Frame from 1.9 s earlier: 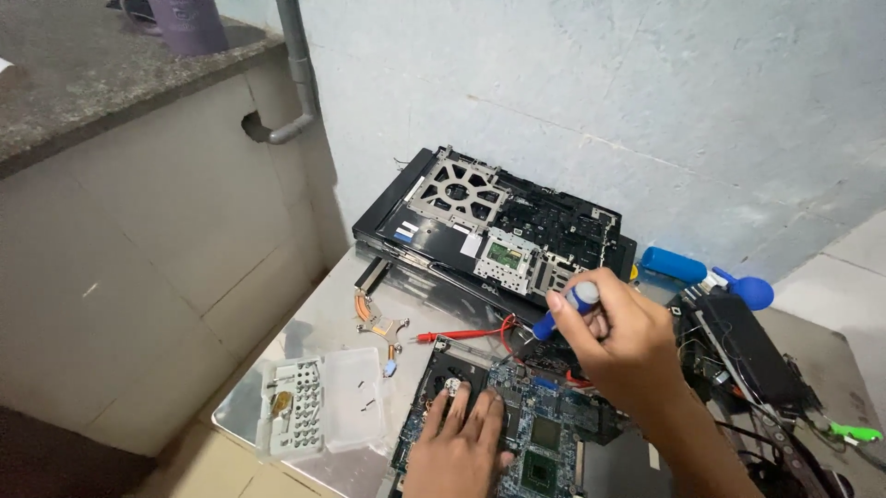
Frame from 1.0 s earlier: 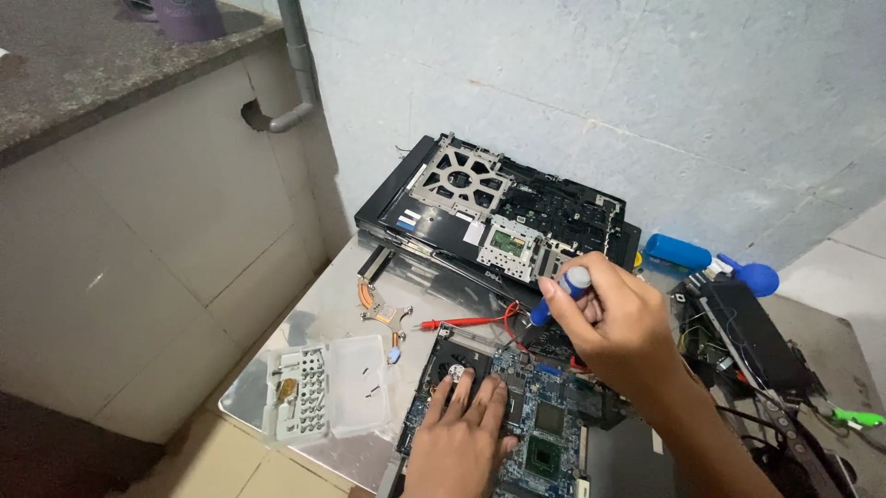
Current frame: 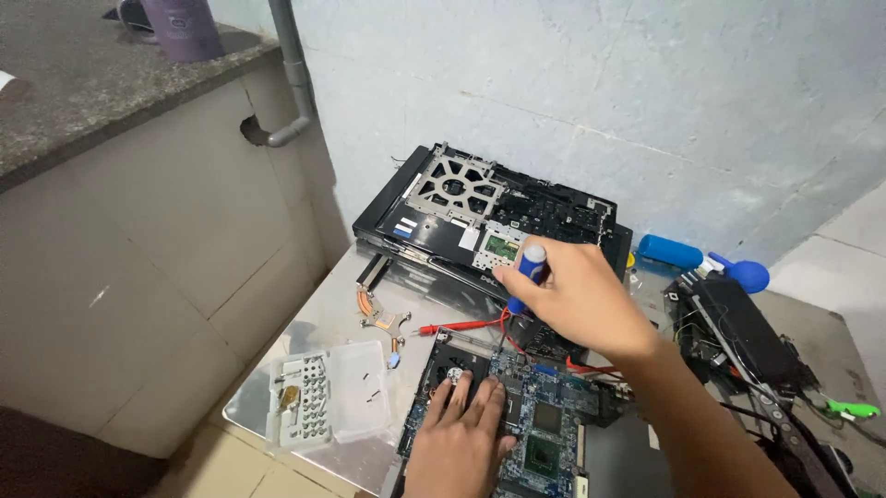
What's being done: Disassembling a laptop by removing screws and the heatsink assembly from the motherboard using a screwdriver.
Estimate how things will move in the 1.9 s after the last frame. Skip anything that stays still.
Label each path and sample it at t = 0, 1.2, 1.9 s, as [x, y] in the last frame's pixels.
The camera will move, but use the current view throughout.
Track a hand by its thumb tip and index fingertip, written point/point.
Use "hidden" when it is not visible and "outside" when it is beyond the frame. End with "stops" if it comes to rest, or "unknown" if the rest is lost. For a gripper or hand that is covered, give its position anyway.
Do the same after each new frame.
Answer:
blue screwdriver with grey cap: [522, 290] [654, 375] [613, 432]
left hand: [510, 447]/[495, 390] [480, 373]/[477, 356] [412, 411]/[418, 399]
right hand: [503, 276]/[523, 287] [650, 353]/[658, 395] [595, 437]/[607, 420]

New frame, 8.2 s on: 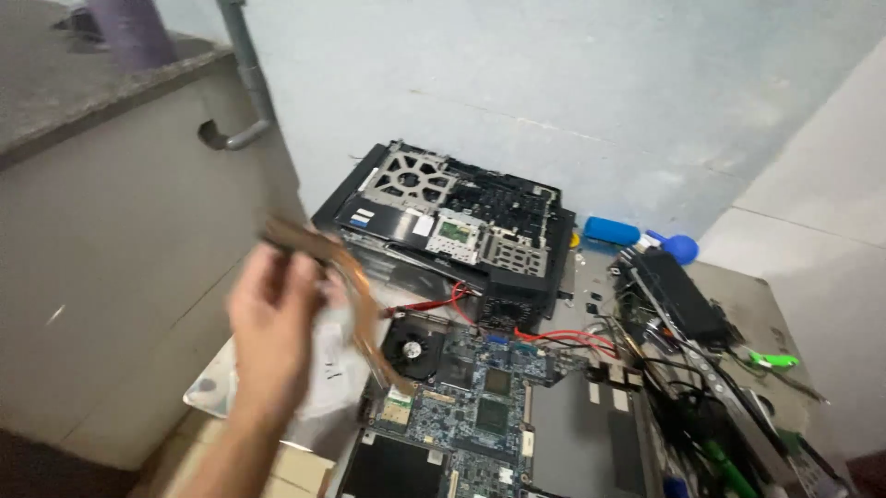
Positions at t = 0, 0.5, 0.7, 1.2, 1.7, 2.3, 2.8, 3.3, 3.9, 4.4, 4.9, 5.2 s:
copper heatsink with heat pipes: [360, 297] [472, 476] [478, 464] [465, 340] stops
left hand: [309, 258]/[308, 237] [425, 464]/[369, 399] [414, 452]/[404, 406] [415, 326]/[409, 308] [416, 316]/[412, 305] [417, 318]/[409, 312] [424, 313]/[424, 293] [446, 324]/[436, 311] [441, 326]/[437, 300] [440, 326]/[435, 308] [440, 327]/[438, 306] [435, 331]/[437, 302]

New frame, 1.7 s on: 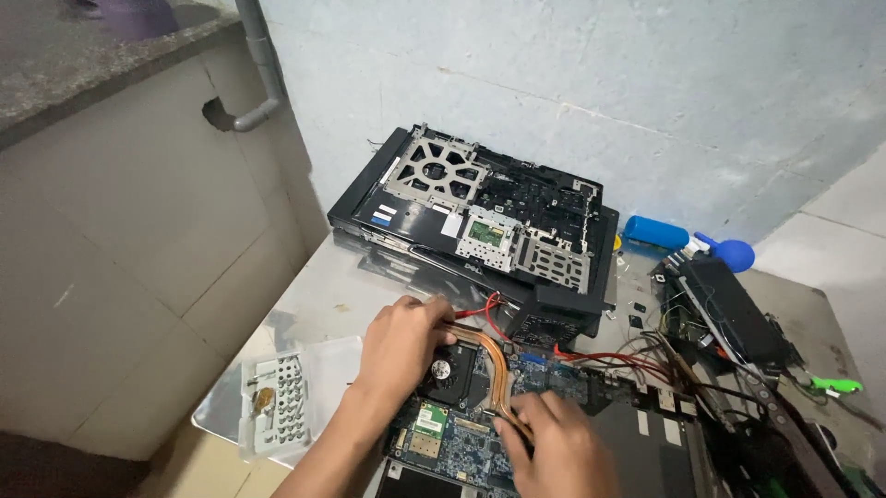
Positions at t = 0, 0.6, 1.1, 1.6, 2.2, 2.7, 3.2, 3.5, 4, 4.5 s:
left hand: [449, 335]/[444, 322] [449, 336]/[441, 329] [459, 334]/[459, 310] [485, 349]/[472, 332] [478, 351]/[472, 318] [478, 351]/[472, 328] [477, 352]/[474, 325] [469, 353]/[472, 319] [471, 358]/[475, 321] [475, 360]/[476, 340]
right hand: [509, 429]/[516, 420] [504, 432]/[501, 394] [500, 429]/[488, 413] [491, 443]/[485, 410] [502, 434]/[493, 405] [504, 442]/[506, 374] [515, 448]/[515, 417] [538, 458]/[536, 412] unknown

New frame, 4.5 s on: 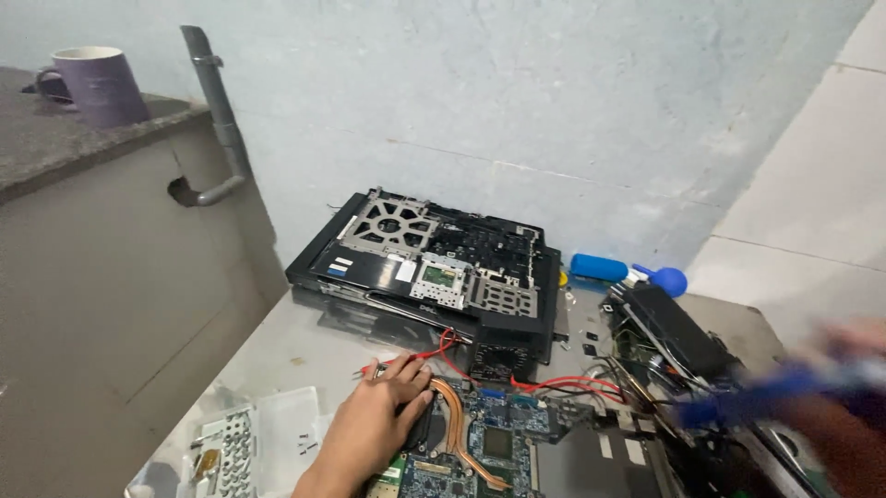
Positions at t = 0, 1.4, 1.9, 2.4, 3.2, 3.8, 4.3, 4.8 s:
blue screwdriver with grey cap: [734, 404] [504, 328] [492, 341] [489, 343] [490, 341] [504, 333] [485, 343] [498, 330]
left hand: [426, 399]/[428, 381] [424, 397]/[416, 389] [449, 411]/[422, 377] [452, 426]/[418, 372] stops
right hand: [737, 362]/[760, 280] [499, 320]/[503, 284] [490, 318]/[481, 314] [474, 320]/[475, 299] [495, 331]/[493, 308] [493, 310]/[510, 292] [477, 342]/[478, 293] [483, 308]/[510, 283]

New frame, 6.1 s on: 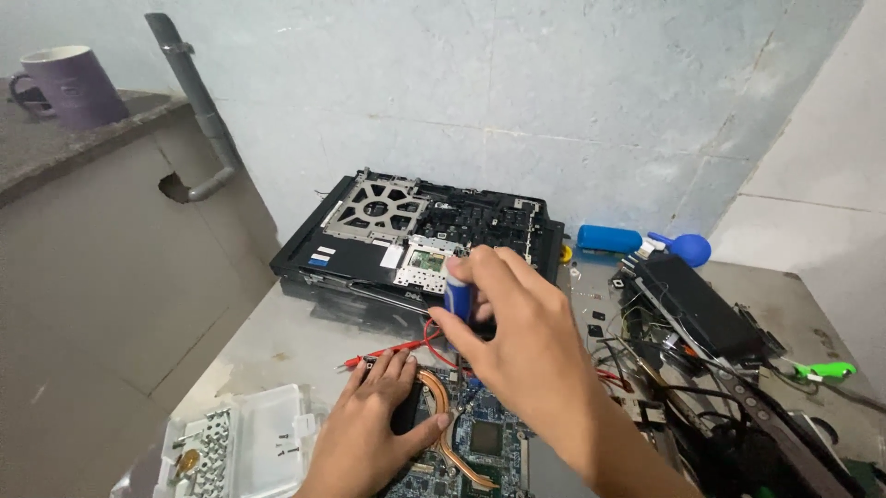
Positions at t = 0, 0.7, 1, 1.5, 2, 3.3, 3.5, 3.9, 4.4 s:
blue screwdriver with grey cap: [458, 318] [462, 330] [462, 330] [475, 325] [452, 316] [454, 318] [450, 328] [442, 330] [443, 330]
right hand: [440, 317]/[454, 275] [437, 295]/[457, 285] [436, 302]/[446, 282] [451, 294]/[471, 278] [454, 316]/[418, 256] [445, 318]/[453, 283] [429, 324]/[450, 289] [436, 322]/[456, 294] [444, 331]/[451, 295]

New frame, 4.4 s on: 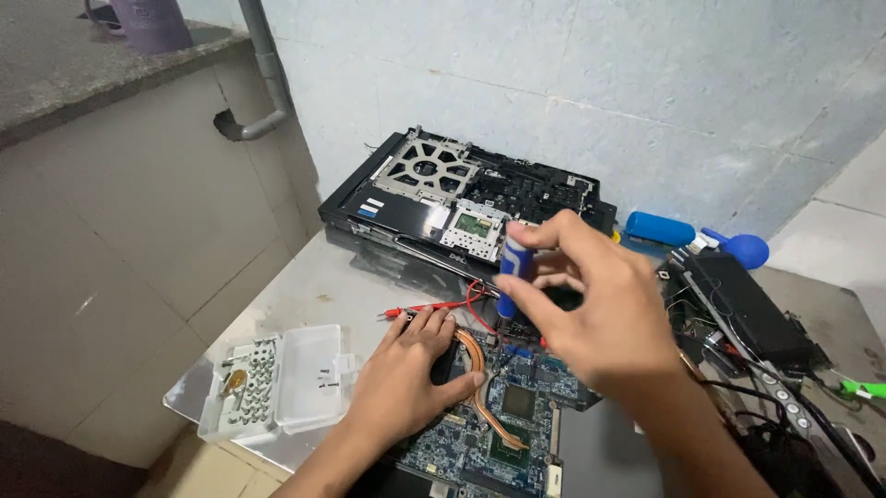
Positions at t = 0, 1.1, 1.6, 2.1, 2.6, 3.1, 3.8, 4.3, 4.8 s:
blue screwdriver with grey cap: [511, 288] [528, 281] [522, 281] [523, 284] [525, 290] [543, 282] [510, 334] stops
left hand: [478, 382]/[447, 323] [478, 381]/[447, 321] [478, 381]/[447, 322] [477, 381]/[447, 322] [478, 382]/[448, 321] [479, 381]/[447, 322] [485, 416]/[446, 317] stops
right hand: [512, 289]/[525, 253] [517, 268]/[544, 239] [510, 268]/[542, 245] [500, 274]/[543, 247] [510, 277]/[538, 246] [536, 276]/[553, 213] [505, 338]/[496, 273] [501, 342]/[494, 277] [495, 335]/[499, 272]

